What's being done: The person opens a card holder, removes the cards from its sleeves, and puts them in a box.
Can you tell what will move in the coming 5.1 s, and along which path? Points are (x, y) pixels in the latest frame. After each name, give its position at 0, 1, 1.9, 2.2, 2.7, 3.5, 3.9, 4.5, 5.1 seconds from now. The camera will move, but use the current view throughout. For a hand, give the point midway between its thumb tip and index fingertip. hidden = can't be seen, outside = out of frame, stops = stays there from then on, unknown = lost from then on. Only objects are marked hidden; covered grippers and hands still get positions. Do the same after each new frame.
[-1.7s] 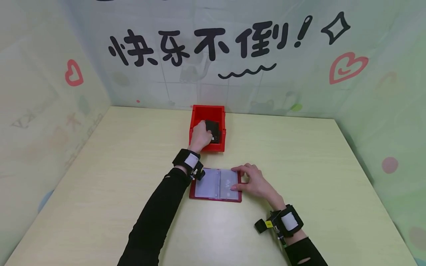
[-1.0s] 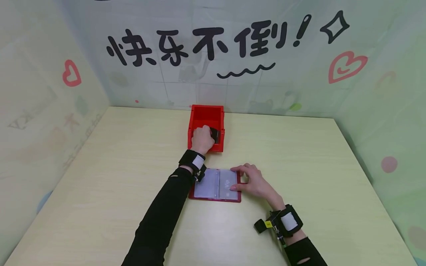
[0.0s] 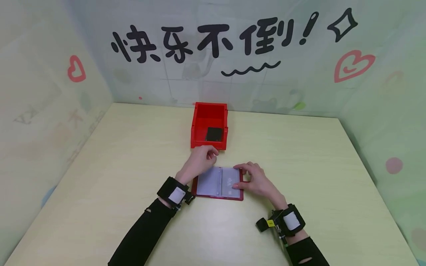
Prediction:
left hand: (215, 156) (214, 171) (206, 167) (206, 167) (218, 171) (217, 171) (219, 170) (219, 173) (218, 174)
right hand: (230, 175) (226, 168) (220, 174) (227, 176) stops

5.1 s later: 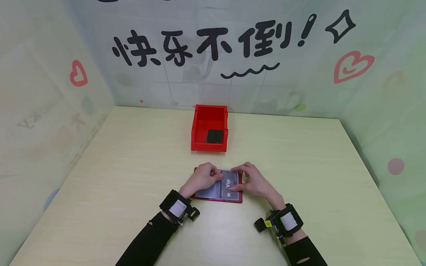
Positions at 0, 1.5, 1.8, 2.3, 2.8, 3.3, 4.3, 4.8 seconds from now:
black VIP card: (229, 185) (211, 179) (211, 178) (209, 171) (209, 156) (211, 143) (215, 133) (218, 135)
left hand: (219, 176) (210, 169) (210, 168) (207, 162) (206, 148) (207, 134) (210, 126) (213, 133)

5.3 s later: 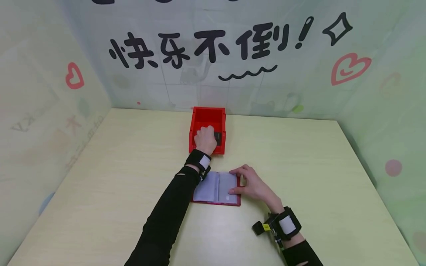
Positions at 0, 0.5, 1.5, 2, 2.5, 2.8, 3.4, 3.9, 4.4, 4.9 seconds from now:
left hand: (211, 137) (215, 148) (212, 179) (213, 178) (205, 173) (207, 175) (215, 180) stops
right hand: (226, 180) (226, 181) (223, 174) (217, 181) (226, 181) stops

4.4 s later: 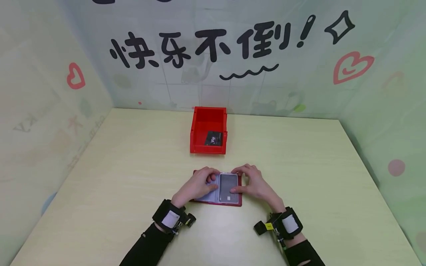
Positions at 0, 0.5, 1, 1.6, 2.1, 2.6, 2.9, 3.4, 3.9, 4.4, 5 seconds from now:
plain black card: (229, 188) (229, 189) (227, 188) (224, 187) (222, 187) (215, 186) (207, 182) (208, 155) (212, 135) (213, 134) (215, 137)
left hand: (216, 178) (217, 177) (217, 176) (217, 176) (214, 175) (212, 176) (204, 172) (204, 147) (206, 128) (208, 130) (209, 135)

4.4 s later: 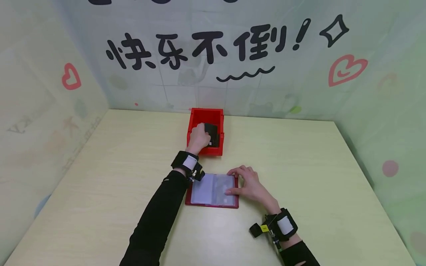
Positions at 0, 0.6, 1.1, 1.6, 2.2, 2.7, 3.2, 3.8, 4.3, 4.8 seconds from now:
left hand: (205, 131) (206, 136) (206, 138) (210, 142) (214, 184) (214, 183) (213, 177) (206, 178) (201, 176) (212, 181)
right hand: (224, 182) (224, 182) (224, 182) (223, 182) (225, 181) (229, 176) (219, 179) (211, 184) (224, 182) (225, 182)

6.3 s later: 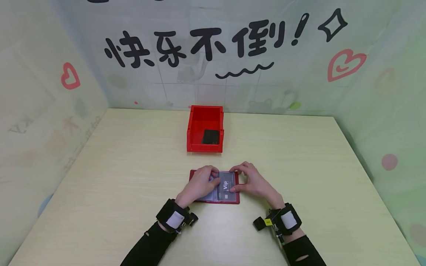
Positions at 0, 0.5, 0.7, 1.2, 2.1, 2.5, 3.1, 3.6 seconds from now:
black VIP card: (226, 186) (226, 186) (226, 186) (222, 186) (211, 182) (207, 175) (205, 149) hidden
left hand: (217, 175) (217, 175) (217, 175) (217, 176) (208, 173) (202, 165) (199, 141) unknown

